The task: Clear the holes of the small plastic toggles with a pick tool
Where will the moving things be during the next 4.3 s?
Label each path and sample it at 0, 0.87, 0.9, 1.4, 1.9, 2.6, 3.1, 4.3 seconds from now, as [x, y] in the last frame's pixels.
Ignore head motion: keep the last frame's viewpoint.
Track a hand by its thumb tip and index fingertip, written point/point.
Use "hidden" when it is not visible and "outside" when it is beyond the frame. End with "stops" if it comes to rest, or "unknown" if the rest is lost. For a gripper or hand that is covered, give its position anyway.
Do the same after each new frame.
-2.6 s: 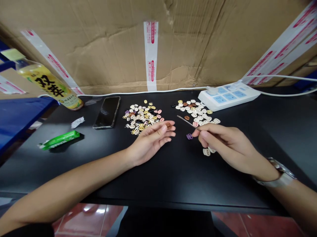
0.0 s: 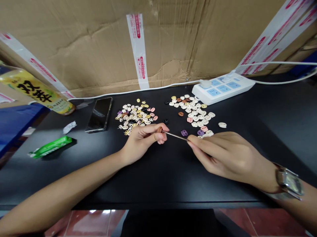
metal pick tool with blue handle: [186, 140] [182, 137] [180, 140] [178, 141] [175, 140] [182, 136] [184, 134] [166, 138]
brown plastic toggle: [159, 130] [159, 128] [159, 128] [158, 127] [158, 125] [160, 128] [160, 124] [149, 122]
left hand: [164, 135]/[168, 133] [165, 133]/[167, 133] [165, 133]/[167, 133] [165, 131]/[166, 131] [164, 130]/[166, 130] [165, 133]/[168, 133] [162, 128]/[170, 129] [155, 123]/[159, 124]
right hand: [195, 144]/[188, 142] [190, 145]/[181, 143] [191, 146]/[181, 145] [191, 148]/[180, 142] [191, 148]/[179, 141] [191, 139]/[187, 141] [187, 140]/[186, 144] [175, 146]/[169, 141]

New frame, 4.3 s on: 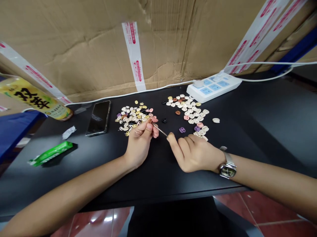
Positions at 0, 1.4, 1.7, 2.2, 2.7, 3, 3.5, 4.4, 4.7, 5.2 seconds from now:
metal pick tool with blue handle: [166, 136] [164, 135] [173, 130] [175, 130] [174, 131] [172, 132] [169, 134] [165, 134] [166, 132] [177, 125]
right hand: [176, 142]/[170, 138] [177, 141]/[169, 134] [179, 134]/[177, 139] [180, 133]/[177, 137] [180, 135]/[177, 137] [180, 136]/[175, 133] [176, 138]/[170, 136] [176, 141]/[169, 135] [172, 138]/[167, 132] [182, 130]/[179, 128]

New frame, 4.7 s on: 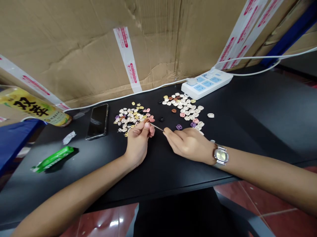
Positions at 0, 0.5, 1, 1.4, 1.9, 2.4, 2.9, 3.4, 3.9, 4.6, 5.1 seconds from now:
metal pick tool with blue handle: [163, 130] [173, 122] [170, 123] [174, 130] [180, 126] [169, 121] [154, 120] [149, 135] [154, 130] [164, 124] [166, 126]
brown plastic toggle: [147, 121] [147, 118] [166, 130] [165, 133] [168, 131] [165, 124] [149, 121] [150, 124] [150, 128] [158, 129] [160, 130]
left hand: [152, 121]/[155, 123] [149, 120]/[154, 117] [167, 134]/[168, 130] [167, 135]/[166, 134] [160, 129]/[157, 132] [147, 127]/[148, 129] [139, 129]/[138, 131] [136, 125]/[135, 126] [143, 123]/[142, 124] [154, 132]/[153, 133] [155, 134]/[154, 135]
right hand: [169, 135]/[164, 130] [177, 126]/[174, 125] [169, 132]/[170, 133] [169, 137]/[170, 140] [170, 132]/[172, 137] [168, 125]/[169, 128] [149, 124]/[152, 126] [148, 132]/[145, 135] [150, 131]/[149, 132] [160, 135]/[159, 135] [160, 136]/[159, 136]

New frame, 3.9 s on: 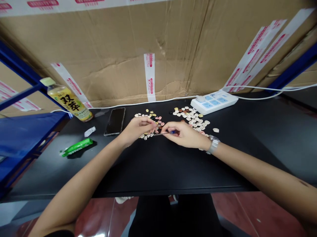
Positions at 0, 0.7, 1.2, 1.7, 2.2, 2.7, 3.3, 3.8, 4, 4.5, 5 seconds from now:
metal pick tool with blue handle: [166, 134] [178, 129] [179, 131] [180, 130] [179, 132] [181, 129] [185, 122] [182, 123] [183, 123] [199, 107] [197, 108]
brown plastic toggle: [161, 132] [170, 134] [172, 135] [173, 136] [173, 137] [172, 135] [161, 128] [161, 128] [161, 128] hidden hidden
left hand: [159, 127]/[157, 127] [170, 134]/[169, 135] [171, 136]/[169, 137] [173, 138]/[172, 140] [173, 138]/[171, 140] [171, 135]/[171, 137] [159, 135]/[157, 136] [156, 133]/[152, 136] [155, 131]/[151, 134] [168, 140]/[171, 137] [190, 139]/[189, 136]
right hand: [163, 135]/[162, 136] [174, 137]/[173, 138] [174, 139]/[173, 138] [175, 139]/[174, 140] [174, 139]/[175, 138] [175, 136]/[173, 136] [179, 126]/[176, 127] [178, 128]/[175, 130] [179, 127]/[176, 130] [200, 114]/[198, 113] [201, 115]/[198, 112]

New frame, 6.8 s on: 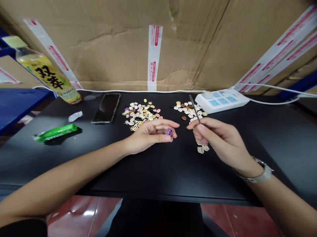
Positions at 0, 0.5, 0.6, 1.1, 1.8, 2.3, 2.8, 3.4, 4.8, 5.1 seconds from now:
metal pick tool with blue handle: [199, 120] [200, 124] [196, 129] [191, 135] [186, 138] [185, 137] [187, 136] [197, 130] [187, 137] [185, 138]
purple plastic toggle: [169, 132] [165, 122] [164, 122] [167, 124] [165, 125] [164, 126] [164, 125] [156, 113] [165, 125] [166, 126]
left hand: [172, 139]/[177, 129] [166, 126]/[172, 124] [166, 125]/[172, 124] [169, 128]/[173, 128] [168, 131]/[170, 129] [169, 131]/[171, 130] [168, 131]/[171, 127] [161, 119]/[164, 116] [170, 130]/[171, 131] [171, 130]/[172, 132]
right hand: [198, 128]/[189, 129] [200, 135]/[192, 125] [198, 138]/[190, 130] [196, 141]/[192, 140] [193, 143]/[187, 140] [191, 142]/[186, 141] [193, 141]/[189, 141] [198, 136]/[196, 139] [190, 141]/[187, 146] [188, 142]/[185, 144]

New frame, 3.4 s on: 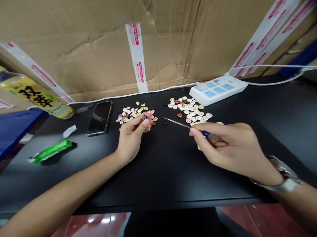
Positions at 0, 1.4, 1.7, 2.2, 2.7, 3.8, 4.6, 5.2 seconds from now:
metal pick tool with blue handle: [190, 128] [182, 137] [181, 139] [176, 140] [175, 140] [179, 123] [181, 127] [182, 129]
purple plastic toggle: [145, 117] [158, 128] [158, 129] [156, 128] [156, 127] [164, 132] [172, 139] [172, 140]
left hand: [152, 122]/[155, 119] [163, 133]/[166, 133] [165, 132]/[166, 134] [162, 130]/[164, 131] [161, 130]/[164, 130] [166, 137]/[166, 133] [171, 146]/[175, 134] [169, 142]/[174, 139]
right hand: [192, 135]/[191, 139] [186, 142]/[184, 147] [184, 143]/[181, 146] [183, 147]/[178, 142] [182, 144]/[176, 145] [177, 131]/[178, 135] [173, 141]/[174, 143] [174, 139]/[173, 144]

